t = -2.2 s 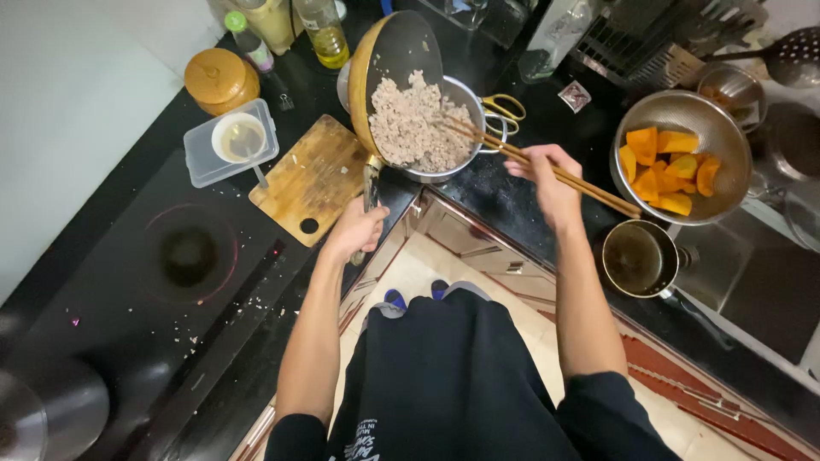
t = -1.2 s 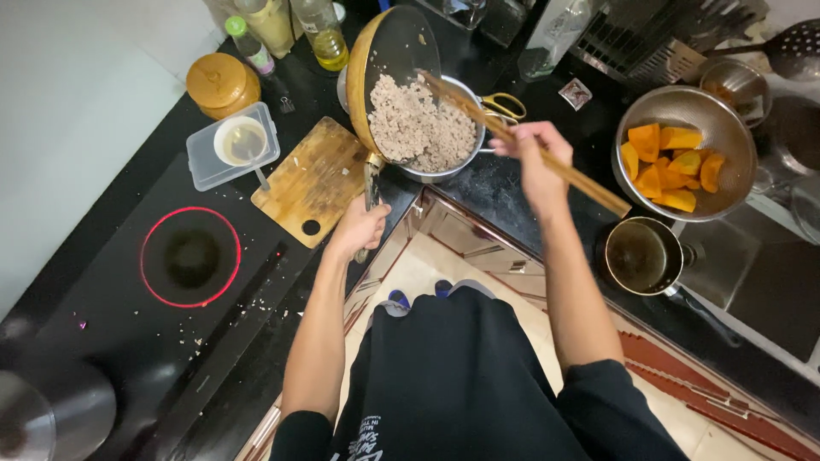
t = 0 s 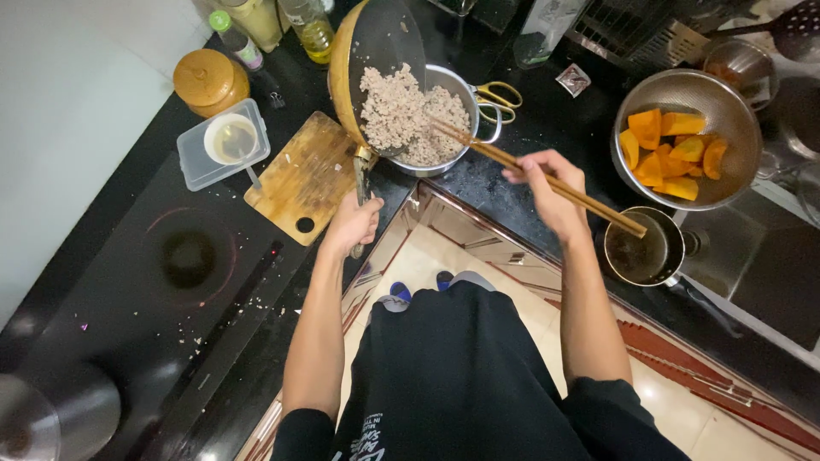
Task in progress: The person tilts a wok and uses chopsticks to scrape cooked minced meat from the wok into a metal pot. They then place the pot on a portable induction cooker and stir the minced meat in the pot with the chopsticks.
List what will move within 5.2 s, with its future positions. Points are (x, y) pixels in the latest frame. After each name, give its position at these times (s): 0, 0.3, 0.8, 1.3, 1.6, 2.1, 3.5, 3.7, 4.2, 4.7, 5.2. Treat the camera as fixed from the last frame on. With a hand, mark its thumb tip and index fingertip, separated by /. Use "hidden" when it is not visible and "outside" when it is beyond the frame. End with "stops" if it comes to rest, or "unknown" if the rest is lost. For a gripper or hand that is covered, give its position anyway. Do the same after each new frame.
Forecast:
yellow wok with dark interior: (375, 70) (377, 68) (377, 71) (378, 66) (380, 65) (391, 74) (421, 84) (436, 89) (439, 86) (407, 66) (390, 69)
pair of long wooden chopsticks: (538, 177) (473, 152) (514, 164) (496, 180) (481, 189) (489, 183) (521, 168) (524, 181) (512, 186) (452, 203) (452, 224)
cooked minced meat: (410, 115) (412, 117) (413, 120) (419, 116) (421, 115) (425, 120) (441, 137) stops
left hand: (381, 201)/(372, 206) (381, 202)/(371, 204) (380, 202)/(373, 204) (377, 200)/(369, 199) (376, 199)/(370, 197) (375, 202)/(370, 200) (374, 206)/(361, 197) (371, 203)/(362, 190) (373, 198)/(360, 179) (377, 198)/(371, 196) (376, 200)/(368, 201)
right hand: (527, 160)/(519, 162) (467, 143)/(461, 141) (509, 150)/(500, 152) (489, 169)/(481, 169) (471, 177)/(466, 177) (479, 168)/(472, 169) (519, 151)/(509, 150) (518, 161)/(510, 162) (506, 169)/(497, 169) (455, 215)/(452, 208) (453, 231)/(450, 221)

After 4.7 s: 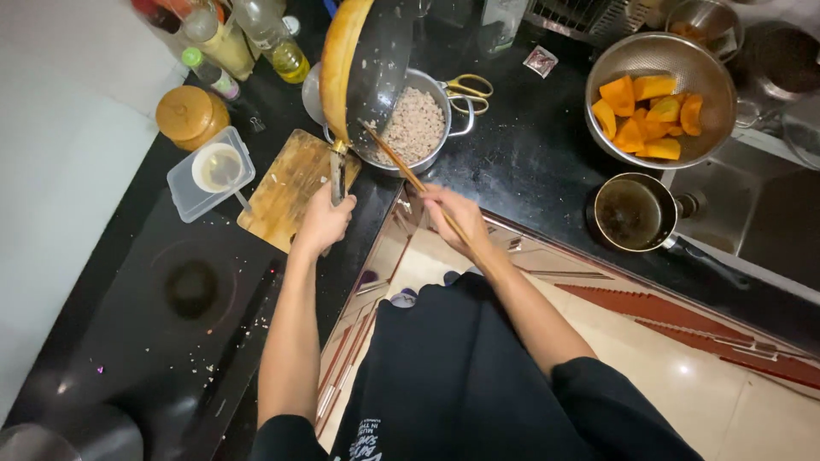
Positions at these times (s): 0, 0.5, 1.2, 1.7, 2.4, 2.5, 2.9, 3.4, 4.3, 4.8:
yellow wok with dark interior: (365, 67) (349, 71) (348, 76) (341, 67) (346, 76) (348, 76) (346, 78) (345, 80) (350, 72) (354, 73)
pair of long wooden chopsticks: (425, 192) (428, 213) (447, 198) (426, 200) (445, 192) (444, 192) (455, 195) (446, 201) (428, 185) (434, 184)
right hand: (430, 203)/(426, 197) (430, 219)/(426, 209) (457, 188)/(436, 181) (429, 198)/(422, 188) (443, 182)/(442, 178) (443, 182)/(440, 181) (454, 181)/(448, 181) (447, 188)/(439, 183) (423, 177)/(422, 173) (432, 176)/(430, 169)

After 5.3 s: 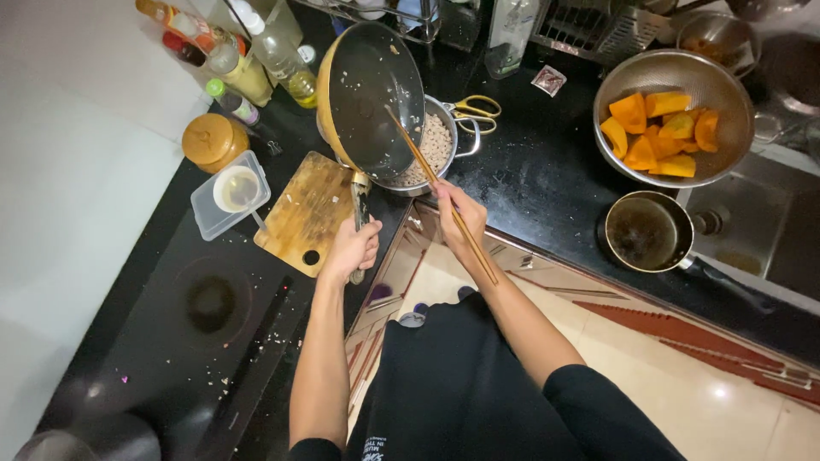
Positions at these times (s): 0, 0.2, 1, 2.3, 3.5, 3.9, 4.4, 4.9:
yellow wok with dark interior: (370, 101) (370, 101) (375, 105) (367, 110) (372, 113) (370, 113) (347, 104) (347, 97)
pair of long wooden chopsticks: (442, 195) (460, 207) (463, 216) (534, 86) (525, 85) (531, 112) (538, 163) (525, 196)
left hand: (379, 223)/(369, 232) (379, 222)/(369, 228) (377, 225)/(372, 228) (364, 235)/(355, 239) (368, 236)/(359, 239) (364, 236)/(356, 238) (355, 237)/(346, 242) (368, 226)/(362, 232)
right hand: (441, 189)/(438, 182) (459, 195)/(456, 191) (462, 205)/(458, 199) (566, 63)/(535, 79) (553, 60)/(524, 77) (555, 89)/(531, 103) (557, 135)/(532, 152) (532, 171)/(507, 178)

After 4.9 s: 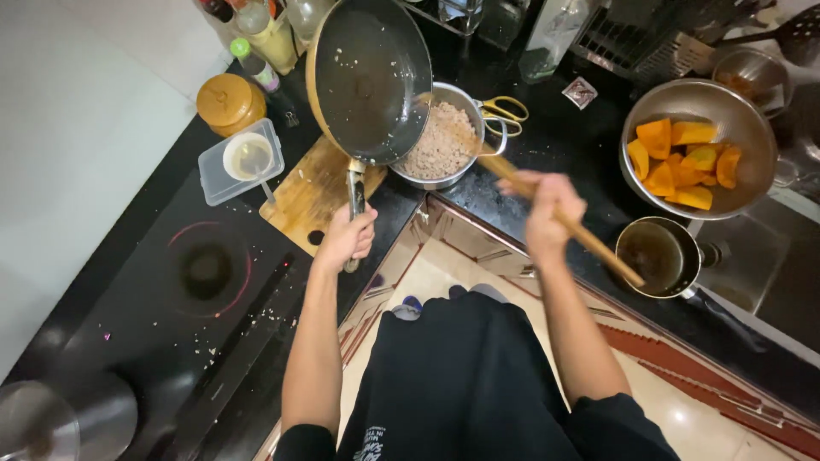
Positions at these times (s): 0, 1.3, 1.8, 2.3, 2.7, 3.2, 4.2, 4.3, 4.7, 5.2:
yellow wok with dark interior: (369, 79) (384, 75) (418, 67) (528, 127) (571, 150) (576, 133) (562, 164) (559, 165) (577, 168) (577, 168)
pair of long wooden chopsticks: (536, 201) (491, 204) (518, 217) (660, 245) (697, 252) (709, 233) (647, 188) (621, 179) (540, 151) (541, 153)
small two-handled metal pot: (436, 136) (436, 136) (436, 136) (436, 136) (436, 136) (436, 136) (436, 136) (436, 136) (436, 136) (452, 142)
left hand: (374, 212)/(366, 218) (382, 201)/(375, 203) (411, 201)/(404, 203) (509, 249)/(499, 255) (560, 249)/(539, 261) (581, 227)/(568, 236) (576, 242)/(573, 255) (568, 245)/(564, 253) (387, 168)/(374, 159) (383, 150)/(387, 142)
right hand: (546, 178)/(520, 182) (499, 192)/(484, 189) (524, 196)/(505, 198) (690, 235)/(659, 224) (732, 240)/(692, 231) (746, 222)/(704, 218) (701, 182)/(648, 177) (660, 169)/(618, 166) (522, 151)/(530, 148) (528, 145)/(535, 150)

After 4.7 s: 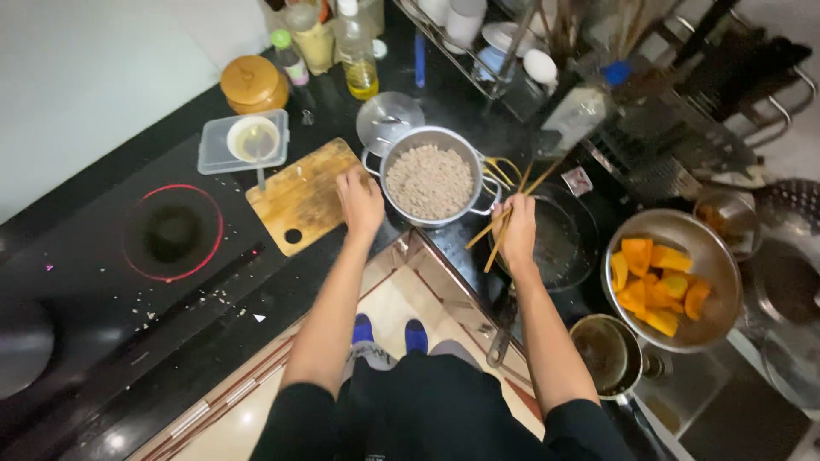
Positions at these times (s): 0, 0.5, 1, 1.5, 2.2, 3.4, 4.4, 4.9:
pair of long wooden chopsticks: (515, 210) (517, 211) (505, 208) (319, 217) (156, 214) (258, 245) hidden hidden
small two-handled metal pot: (430, 175) (441, 175) (419, 180) (230, 225) (107, 248) (102, 257) stops
cooked minced meat: (429, 182) (439, 181) (416, 186) (231, 234) (110, 253) (111, 260) stops
left hand: (371, 180)/(360, 168) (374, 161)/(380, 154) (345, 176)/(347, 164) (151, 258)/(150, 250) (55, 301)/(51, 294) (236, 308)/(200, 292) outside unknown
right hand: (499, 204)/(508, 204) (507, 200)/(512, 207) (491, 199)/(497, 208) (300, 207)/(310, 216) (136, 207)/(144, 212) (252, 255)/(257, 258) unknown

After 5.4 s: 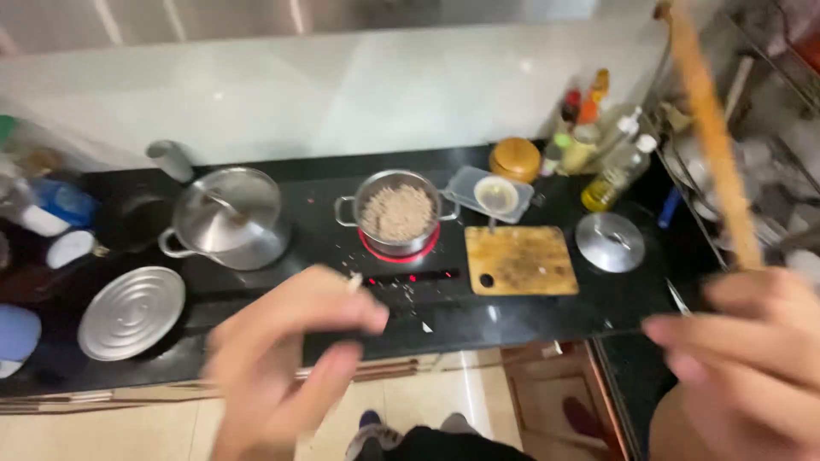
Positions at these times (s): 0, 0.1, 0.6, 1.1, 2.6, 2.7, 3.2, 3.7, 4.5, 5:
pair of long wooden chopsticks: (720, 166) (596, 257) (443, 281) (454, 257) (439, 199) (435, 197) (449, 176) (468, 168) (445, 216) (440, 212)
small two-handled metal pot: (396, 210) (396, 210) (396, 210) (396, 210) (396, 210) (396, 210) (396, 210) (385, 180) stops
cooked minced meat: (396, 214) (396, 214) (396, 214) (396, 214) (396, 214) (396, 214) (375, 179) (381, 180) (388, 191) (385, 188)
left hand: (352, 337)/(354, 309) (345, 269)/(341, 250) (355, 253)/(350, 244) (378, 247)/(368, 233) (363, 272)/(347, 252) (361, 271)/(346, 251) (333, 192)/(316, 173) (329, 188)/(331, 192) (330, 192)/(328, 202) (329, 192)/(332, 200)
right hand: outside/(749, 322) (627, 383)/(568, 292) (441, 260)/(434, 251) (449, 249)/(446, 243) (420, 193)/(419, 198) (416, 190)/(413, 196) (434, 160)/(430, 171) (446, 159)/(445, 157) (436, 201)/(430, 209) (451, 205)/(442, 209)

